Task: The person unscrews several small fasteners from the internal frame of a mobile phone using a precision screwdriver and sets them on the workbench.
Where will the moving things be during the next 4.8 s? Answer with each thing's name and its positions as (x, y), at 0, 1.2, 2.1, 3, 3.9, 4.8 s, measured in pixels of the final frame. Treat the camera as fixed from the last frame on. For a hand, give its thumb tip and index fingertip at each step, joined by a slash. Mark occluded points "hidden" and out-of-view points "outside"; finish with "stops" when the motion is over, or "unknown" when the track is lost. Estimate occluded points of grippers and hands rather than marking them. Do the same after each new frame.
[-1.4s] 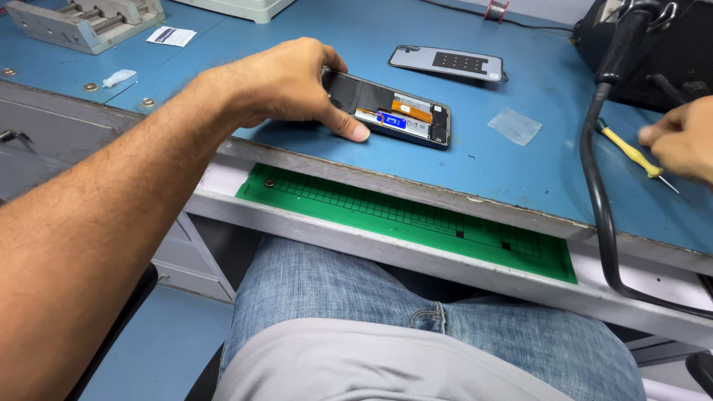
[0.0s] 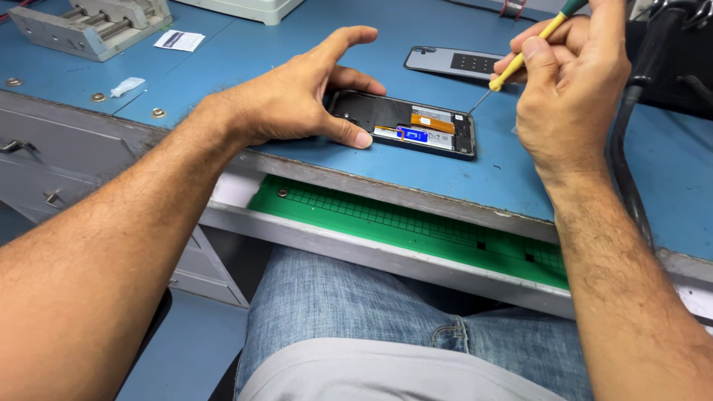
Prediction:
yellow precision screwdriver with green cap: (526, 53) (509, 56) (509, 64) (519, 59) (536, 54) (533, 48)
opened phone with exposed battery: (403, 125) (401, 125) (409, 136) (409, 135) (411, 136) (433, 131)
left hand: (364, 150)/(370, 32) (367, 149)/(368, 31) (369, 152)/(367, 37) (372, 153)/(369, 39) (418, 96)/(426, 44) (480, 125)/(490, 70)
right hand: (541, 38)/outside (522, 28)/(524, 22) (507, 30)/(514, 19) (521, 34)/outside (534, 41)/outside (523, 43)/outside

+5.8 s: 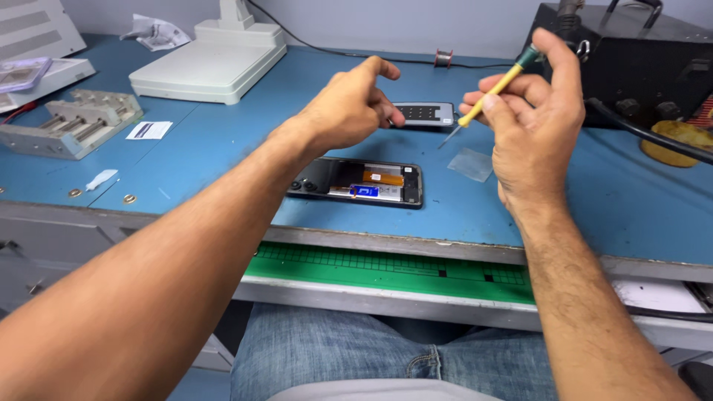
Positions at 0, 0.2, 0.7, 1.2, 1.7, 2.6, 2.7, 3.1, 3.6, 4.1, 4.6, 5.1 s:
yellow precision screwdriver with green cap: (488, 98) (445, 109) (434, 110) (425, 112) (416, 125) (424, 128) (423, 126) (429, 125) (432, 125) (427, 123) (487, 90) (492, 110)
opened phone with exposed battery: (354, 183) (354, 183) (354, 183) (333, 197) (334, 213) (340, 211) (340, 210) (349, 207) (360, 207) stops
left hand: (383, 111)/(397, 75) (380, 153)/(399, 104) (360, 184)/(388, 102) (416, 220)/(383, 105) (419, 245)/(386, 111) (418, 244)/(380, 108) (418, 245)/(381, 108) (423, 247)/(385, 108) (405, 187)/(401, 86) (398, 181)/(400, 88) (404, 175)/(428, 103) (391, 122)/(392, 59)
right hand: (491, 97)/(530, 36) (451, 108)/(470, 41) (436, 108)/(459, 46) (418, 114)/(431, 48) (398, 127)/(403, 60) (413, 105)/(416, 64) (421, 103)/(417, 60) (420, 109)/(419, 60) (433, 112)/(427, 63) (427, 117)/(423, 61) (493, 81)/(520, 16) (496, 102)/(509, 43)

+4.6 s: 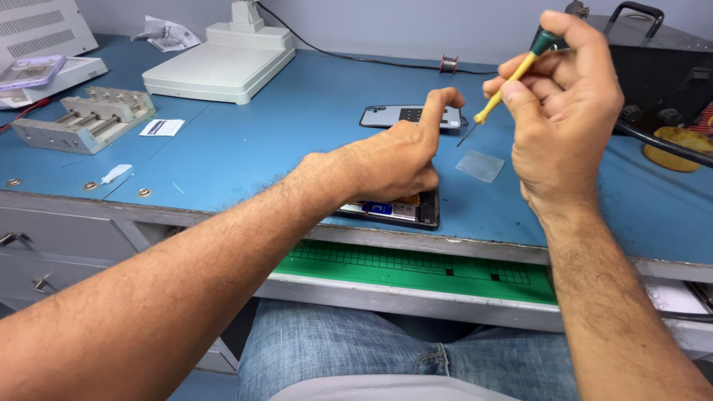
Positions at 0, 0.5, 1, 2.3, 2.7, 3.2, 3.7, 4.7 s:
yellow precision screwdriver with green cap: (504, 90) (508, 109) (470, 133) (455, 139) (459, 135) (456, 133) (463, 134) (509, 117)
left hand: (418, 172)/(444, 103) (407, 121)/(411, 60) (414, 181)/(437, 111) (433, 235)/(424, 104) (433, 235)/(417, 108) (431, 234)/(413, 112) (425, 189)/(434, 94) (408, 128)/(423, 67)
right hand: (510, 81)/(538, 21) (512, 102)/(527, 45) (472, 127)/(472, 72) (443, 118)/(441, 73) (455, 118)/(454, 72) (446, 116)/(452, 60) (460, 129)/(462, 71) (511, 109)/(535, 50)

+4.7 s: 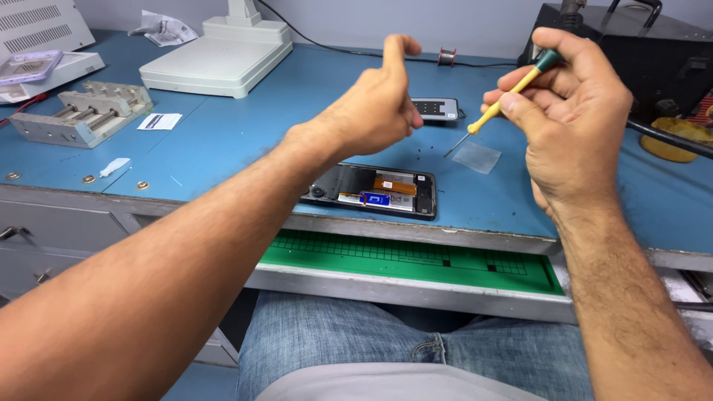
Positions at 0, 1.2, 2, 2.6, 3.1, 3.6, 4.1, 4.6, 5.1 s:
yellow precision screwdriver with green cap: (501, 102) (436, 120) (444, 125) (443, 127) (438, 122) (429, 122) (434, 124) (437, 120) (438, 119)
left hand: (401, 117)/(415, 54) (401, 173)/(411, 94) (393, 177)/(410, 96) (391, 181)/(415, 99) (391, 179)/(411, 91) (395, 179)/(412, 89) (395, 181)/(402, 87) (398, 181)/(407, 86) (403, 177)/(412, 86)
right hand: (503, 95)/(526, 33) (425, 124)/(429, 68) (435, 124)/(445, 69) (434, 131)/(427, 64) (421, 122)/(420, 58) (422, 126)/(409, 72) (429, 102)/(417, 61) (435, 109)/(432, 62) (435, 113)/(431, 46)

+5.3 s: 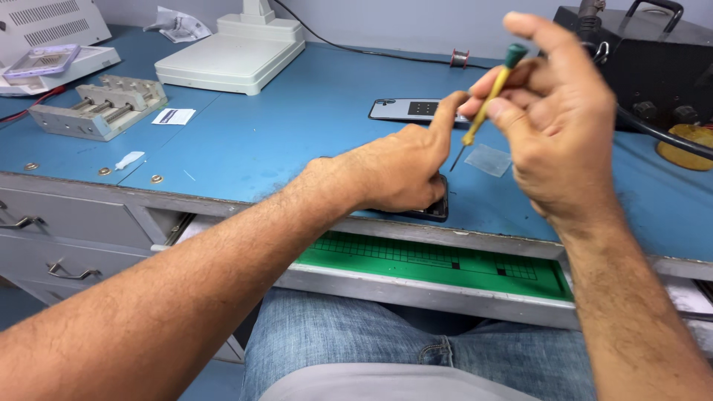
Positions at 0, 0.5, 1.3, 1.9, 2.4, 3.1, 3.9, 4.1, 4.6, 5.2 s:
yellow precision screwdriver with green cap: (485, 109) (550, 102) (479, 128) (473, 136) (473, 138) (458, 135) (471, 131) stops
left hand: (431, 180)/(449, 91) (410, 130)/(437, 60) (420, 182)/(444, 99) (412, 193)/(441, 102) (413, 193)/(442, 100) (435, 182)/(438, 96) (439, 195)/(441, 97) (445, 197)/(443, 98) (434, 195)/(442, 97) (435, 191)/(442, 97)
right hand: (495, 100)/(507, 26) (559, 90)/(592, 17) (482, 125)/(483, 65) (472, 137)/(463, 81) (472, 135)/(459, 87) (445, 136)/(434, 74) (466, 118)/(454, 62) (466, 126)/(458, 68) (466, 127)/(462, 63) (468, 126)/(472, 62)

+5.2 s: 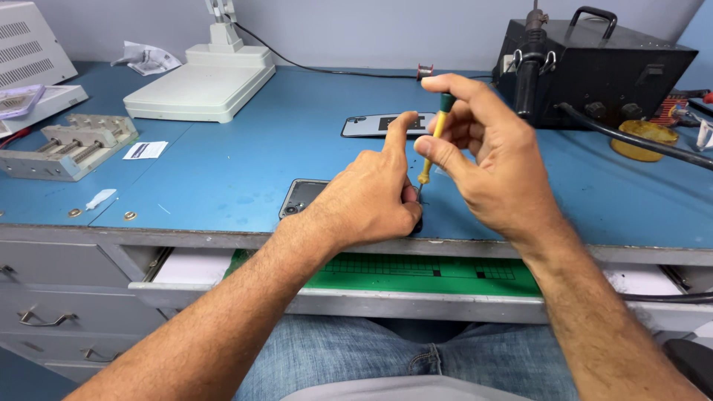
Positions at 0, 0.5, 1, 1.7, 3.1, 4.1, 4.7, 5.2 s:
yellow precision screwdriver with green cap: (433, 145) (502, 111) (463, 127) (417, 142) (406, 147) (409, 144) (486, 122) (431, 150)
left hand: (407, 203)/(406, 114) (400, 187)/(420, 122) (368, 161)/(383, 96) (369, 200)/(390, 134) (397, 203)/(375, 113) (383, 206)/(379, 118) (387, 162)/(396, 108) (372, 214)/(397, 146)
right hand: (430, 141)/(426, 83) (514, 102)/(537, 43) (477, 119)/(485, 62) (422, 136)/(415, 83) (396, 137)/(385, 91) (403, 142)/(401, 77) (495, 114)/(524, 42) (434, 143)/(429, 87)

